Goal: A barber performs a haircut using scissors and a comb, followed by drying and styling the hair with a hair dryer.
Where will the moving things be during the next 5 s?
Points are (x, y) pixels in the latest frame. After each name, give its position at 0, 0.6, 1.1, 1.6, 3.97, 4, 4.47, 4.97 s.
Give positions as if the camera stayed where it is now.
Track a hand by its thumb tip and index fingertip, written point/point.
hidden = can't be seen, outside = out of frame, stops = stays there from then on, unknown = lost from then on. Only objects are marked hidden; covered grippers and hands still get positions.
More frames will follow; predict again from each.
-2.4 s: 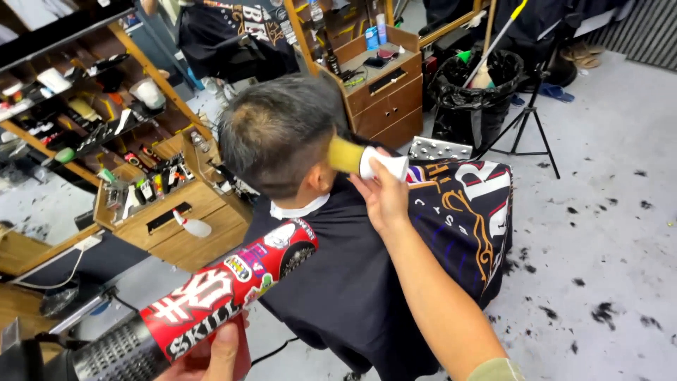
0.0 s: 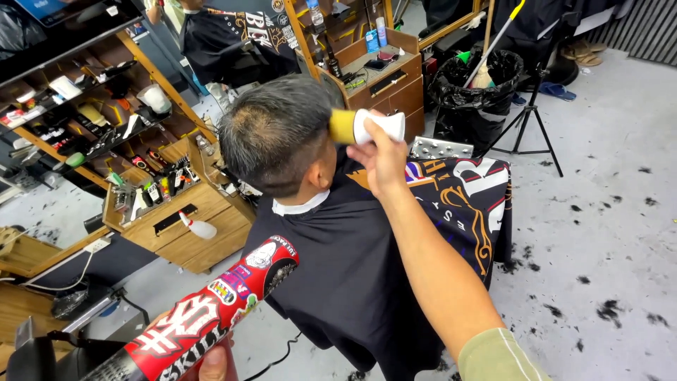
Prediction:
red hair dryer with stickers: hidden (183, 307) (209, 308) (165, 274) hidden hidden hidden (237, 289)
neck brush with white handle and yellow bristles: (362, 127) (321, 216) (398, 239) (269, 250) (255, 285) (259, 288) (299, 305) (389, 283)
right hand: (366, 119)/(372, 118) (313, 224)/(324, 204) (383, 251)/(394, 238) (273, 269)/(258, 250) (231, 282)/(259, 278) (234, 284)/(262, 280) (293, 322)/(303, 308) (378, 291)/(374, 282)

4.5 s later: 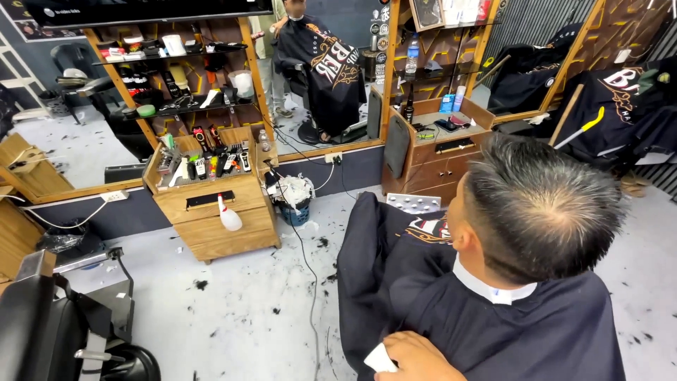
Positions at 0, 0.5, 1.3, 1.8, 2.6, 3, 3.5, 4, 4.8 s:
red hair dryer with stickers: hidden (322, 319) (390, 232) (482, 158) (542, 202) (590, 235) (608, 248) (572, 251) (549, 237)
neck brush with white handle and yellow bristles: (382, 360) (489, 370) (412, 265) (448, 217) (562, 273) (612, 310) (633, 318) (604, 317) (582, 292)
right hand: (375, 379)/(384, 365) (477, 375)/(466, 361) (457, 253)/(458, 234) (579, 211)/(573, 176) (630, 231)/(623, 229) (604, 220)/(590, 189) (577, 246)/(560, 218) (599, 149)/(571, 169) (623, 131)/(615, 142)

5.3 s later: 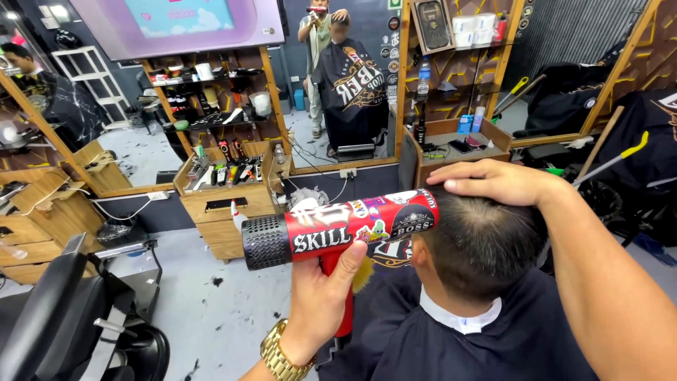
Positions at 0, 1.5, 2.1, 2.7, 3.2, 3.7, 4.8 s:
red hair dryer with stickers: (338, 229) (345, 214) (331, 222) (337, 236) (339, 237) (323, 236) (333, 243)
neck brush with white handle and yellow bristles: (361, 274) (380, 248) (362, 258) (364, 269) (364, 274) (353, 270) (361, 279)
left hand: (360, 242)/(351, 217) (380, 226)/(355, 189) (353, 230)/(337, 203) (355, 256)/(321, 215) (355, 251)/(334, 217) (341, 251)/(310, 214) (352, 259)/(313, 214)
right hand: (449, 188)/(428, 185) (474, 215)/(455, 193) (477, 172)/(483, 179) (441, 213)/(437, 204) (432, 238)/(439, 224) (456, 197)/(464, 196) (462, 222)/(469, 210)

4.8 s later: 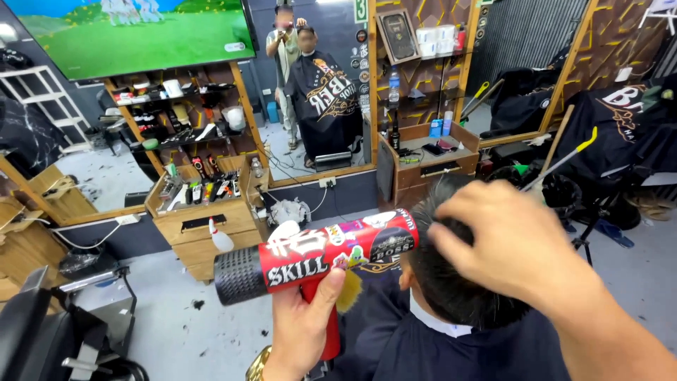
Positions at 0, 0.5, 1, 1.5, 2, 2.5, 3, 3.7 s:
red hair dryer with stickers: (315, 255) (320, 250) (328, 245) (316, 246) (315, 247) (304, 210) (317, 227) (351, 202)
neck brush with white handle and yellow bristles: (346, 289) (349, 283) (355, 281) (346, 283) (342, 286) (340, 260) (341, 272) (364, 241)
left hand: (336, 270)/(294, 228) (341, 265)/(321, 231) (346, 260)/(331, 230) (336, 262)/(309, 227) (333, 261)/(323, 235) (300, 216)/(320, 232) (304, 226)/(324, 237) (345, 194)/(357, 212)
right hand: (437, 224)/(443, 212) (418, 232)/(420, 214) (438, 186)/(442, 186) (419, 216)/(421, 207) (415, 215)/(415, 205) (409, 167)/(414, 174) (415, 163)/(443, 170) (416, 156)/(426, 168)

